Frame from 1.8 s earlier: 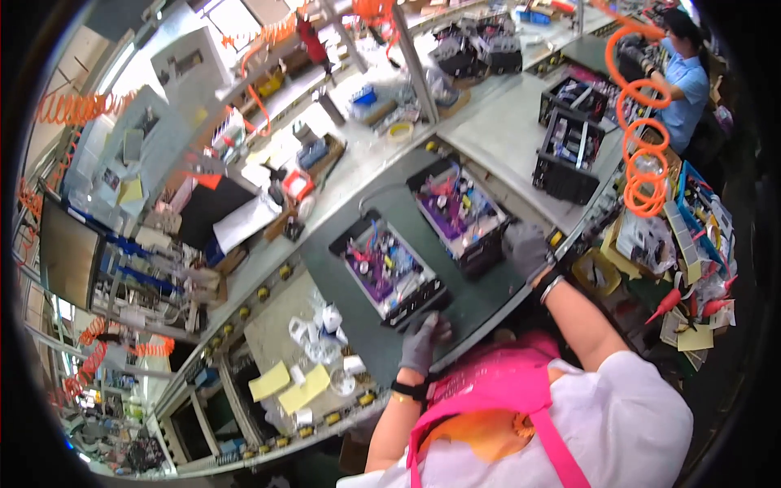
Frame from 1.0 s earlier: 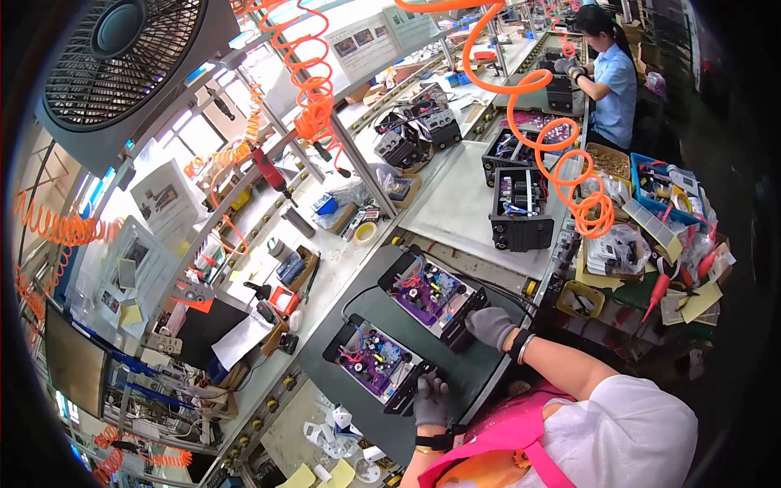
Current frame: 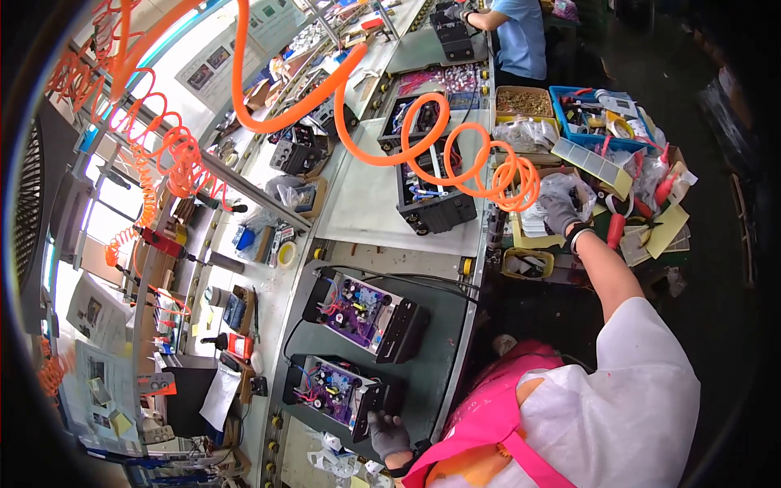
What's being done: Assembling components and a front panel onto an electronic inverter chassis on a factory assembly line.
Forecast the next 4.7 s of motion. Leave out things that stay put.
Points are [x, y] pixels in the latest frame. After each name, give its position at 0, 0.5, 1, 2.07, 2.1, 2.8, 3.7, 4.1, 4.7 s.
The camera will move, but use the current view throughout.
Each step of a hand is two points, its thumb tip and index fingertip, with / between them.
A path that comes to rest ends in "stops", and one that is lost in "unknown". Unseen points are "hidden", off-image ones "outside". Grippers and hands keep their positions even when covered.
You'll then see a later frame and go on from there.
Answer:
white ZX7-315 front panel sticker: hidden [552, 210] [433, 377] [430, 380] [430, 379] [427, 339] [420, 357] [410, 333] [407, 330]
white sticker backing paper: hidden hidden hidden hidden hidden [395, 396] [428, 421] [426, 379] [425, 373]
left hand: [366, 415]/[374, 412] [382, 411]/[388, 406] [415, 362]/[431, 354] [407, 374]/[416, 372] [407, 374]/[416, 372] [358, 410]/[364, 393] [408, 389]/[409, 390] [398, 361]/[400, 359] [396, 358]/[398, 357]
right hand: [546, 214]/[539, 199] [545, 207]/[546, 204] [434, 371]/[424, 362] [423, 381]/[410, 372] [423, 381]/[411, 372] [454, 305]/[450, 310] [441, 334]/[431, 322] [425, 304]/[426, 307] [422, 301]/[423, 302]

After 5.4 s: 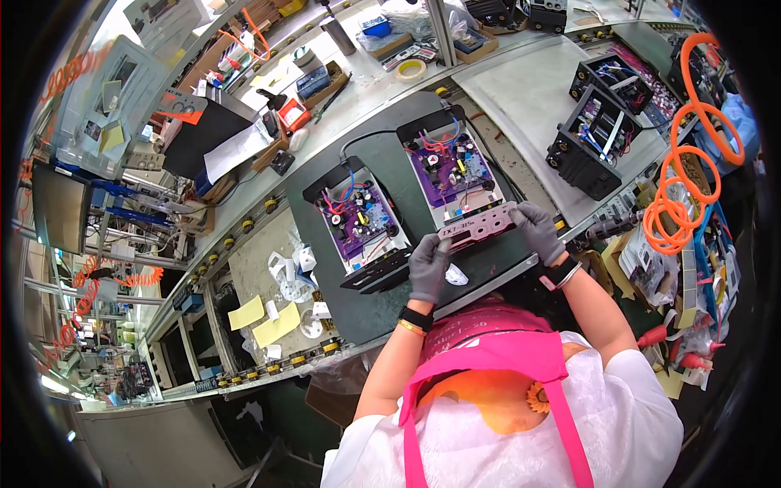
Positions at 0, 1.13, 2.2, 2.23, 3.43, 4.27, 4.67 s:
white ZX7-315 front panel sticker: hidden hidden hidden hidden [577, 280] [455, 323] [449, 321]
white sticker backing paper: [456, 276] [453, 274] [446, 285] [448, 281] [460, 324] hidden hidden
left hand: [447, 240]/[447, 242] [445, 239]/[444, 246] [455, 233]/[432, 225] [455, 233]/[433, 227] [493, 274]/[496, 277] [445, 270]/[458, 282] [440, 268]/[446, 283]
right hand: [511, 214]/[509, 218] [508, 212]/[507, 217] [503, 212]/[514, 213] [503, 212]/[516, 213] [595, 274]/[596, 264] [451, 293]/[450, 273] [446, 291]/[444, 270]

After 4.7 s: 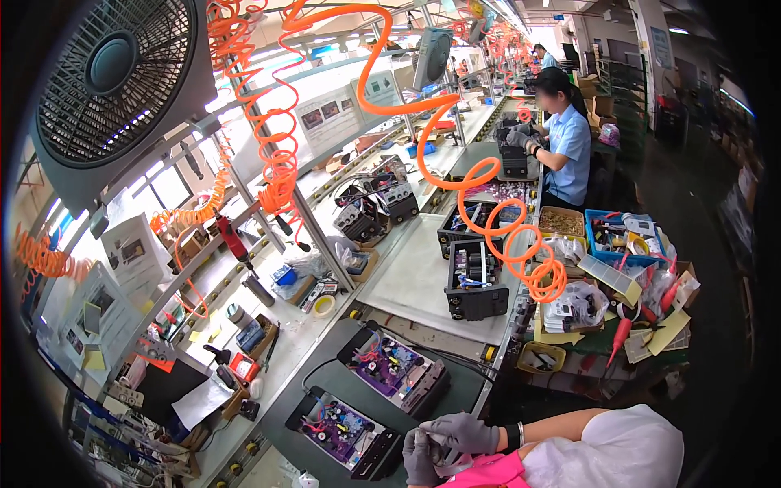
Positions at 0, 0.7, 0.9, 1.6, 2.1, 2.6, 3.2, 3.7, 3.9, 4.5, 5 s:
white ZX7-315 front panel sticker: [449, 455] [433, 462] [422, 467] [422, 463] [426, 462] [428, 464] [430, 465] [431, 464] [430, 464] [429, 466] [430, 403]
left hand: [417, 428]/[429, 435] [390, 437]/[407, 441] [378, 448]/[396, 463] [392, 443]/[405, 449] [394, 441]/[402, 443] [398, 442]/[406, 443] [399, 446]/[406, 443] [400, 449]/[406, 448] [401, 449]/[406, 445] [403, 453]/[404, 451] [337, 487]/[337, 487]
right hand: [431, 438]/[421, 427] [425, 452]/[408, 441] [426, 456]/[404, 445] [410, 450]/[394, 441] [415, 447]/[394, 435] [418, 450]/[396, 435] [417, 449]/[395, 440] [417, 450]/[394, 440] [418, 450]/[395, 439] [414, 447]/[405, 444] [449, 381]/[444, 385]

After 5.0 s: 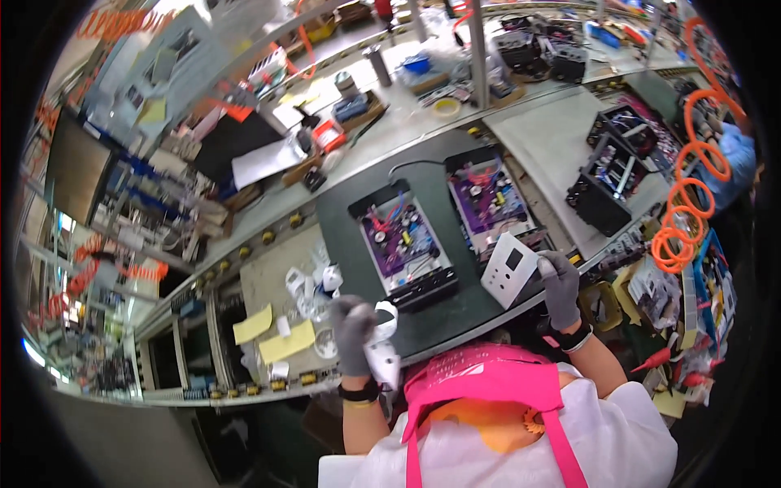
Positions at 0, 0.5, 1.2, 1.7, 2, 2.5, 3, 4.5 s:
white ZX7-315 front panel sticker: [509, 270] [429, 306] [424, 293] stops
white sticker backing paper: [383, 348] [403, 372] [405, 345] [404, 344] [404, 345] [404, 345] [405, 344] [400, 339]
left hand: [363, 306]/[362, 305] [409, 332]/[411, 331] [404, 314]/[407, 307] [404, 314]/[406, 306] [404, 313]/[406, 306] [404, 313]/[406, 304] [402, 310]/[399, 317] [401, 306]/[393, 312]
right hand: [542, 261]/[534, 262] [471, 311]/[466, 283] [461, 281]/[456, 280] [459, 281]/[457, 280] [459, 280]/[458, 280] [459, 281]/[460, 283] [457, 278]/[457, 279] [451, 277]/[464, 275]

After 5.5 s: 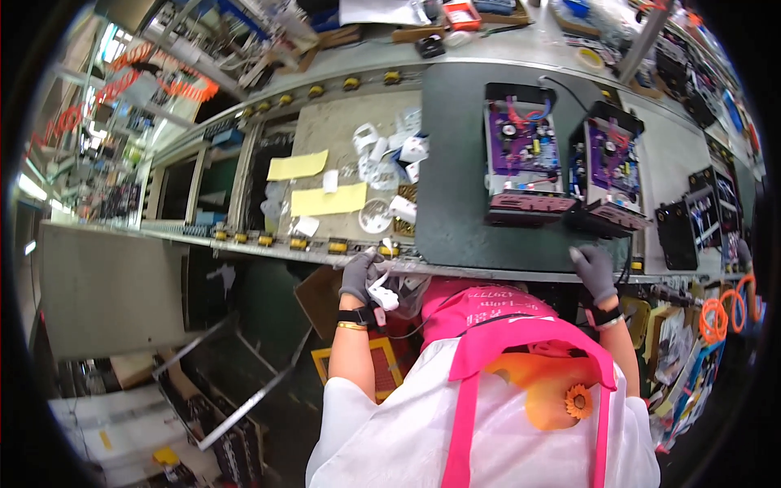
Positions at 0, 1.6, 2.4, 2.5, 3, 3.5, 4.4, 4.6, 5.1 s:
white sticker backing paper: [383, 293] hidden [406, 303] [406, 303] [406, 303] [406, 303] hidden hidden hidden
clear plastic trash bag: [403, 296] hidden [379, 288] [377, 290] [377, 299] [385, 296] [399, 295] stops
left hand: [371, 250]/[378, 257] [395, 270]/[390, 265] [391, 305]/[387, 303] [387, 312]/[380, 309] [381, 332]/[372, 325] [391, 323]/[392, 323] [617, 255]/[622, 260] [623, 264]/[625, 276] [612, 267]/[615, 260]
right hand: [573, 251]/[576, 262] [664, 360]/[670, 354] [675, 342]/[686, 331] [674, 339]/[685, 328] [667, 334]/[679, 325] [667, 334]/[678, 325] [679, 382]/[680, 381] [662, 335]/[663, 330] [610, 262]/[623, 245]

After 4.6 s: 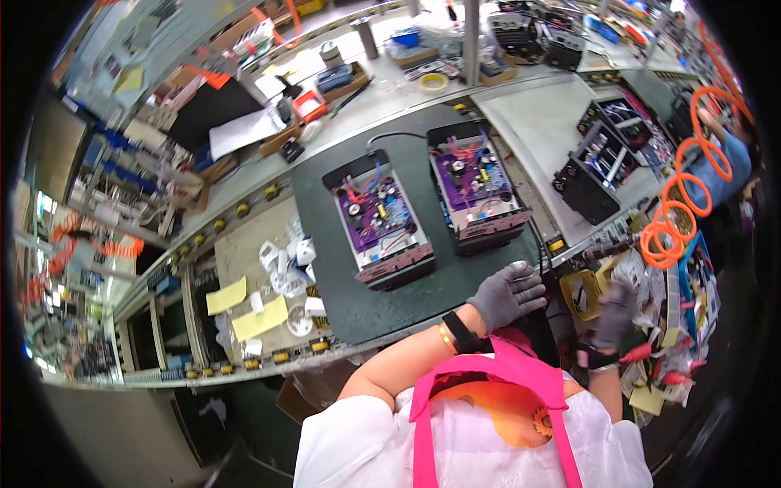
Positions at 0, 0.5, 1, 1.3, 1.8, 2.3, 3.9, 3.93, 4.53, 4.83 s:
black inverter chassis with purple circuit board: [476, 187] [476, 187] [474, 187] [471, 183] [464, 159] [463, 158] [458, 162] [458, 162] [465, 165] [466, 171]
small black control knob: hidden [510, 262] [543, 212] [548, 180] [504, 105] [489, 108] [504, 107] stops
left hand: [521, 263]/[531, 271] [512, 272]/[516, 262] [490, 248]/[492, 252] [488, 244]/[488, 248] [476, 194]/[477, 194] [477, 191]/[478, 192] [471, 192]/[475, 190] [471, 192]/[475, 190] [480, 199]/[482, 199] [481, 209]/[483, 214]
right hand: [615, 290]/[614, 285] [495, 275]/[500, 253] [523, 230]/[531, 218] [529, 211]/[530, 193] [500, 143]/[491, 129] [491, 143]/[484, 131] [505, 152]/[505, 149] [505, 153]/[505, 149] [509, 169]/[515, 170] [506, 176]/[512, 181]

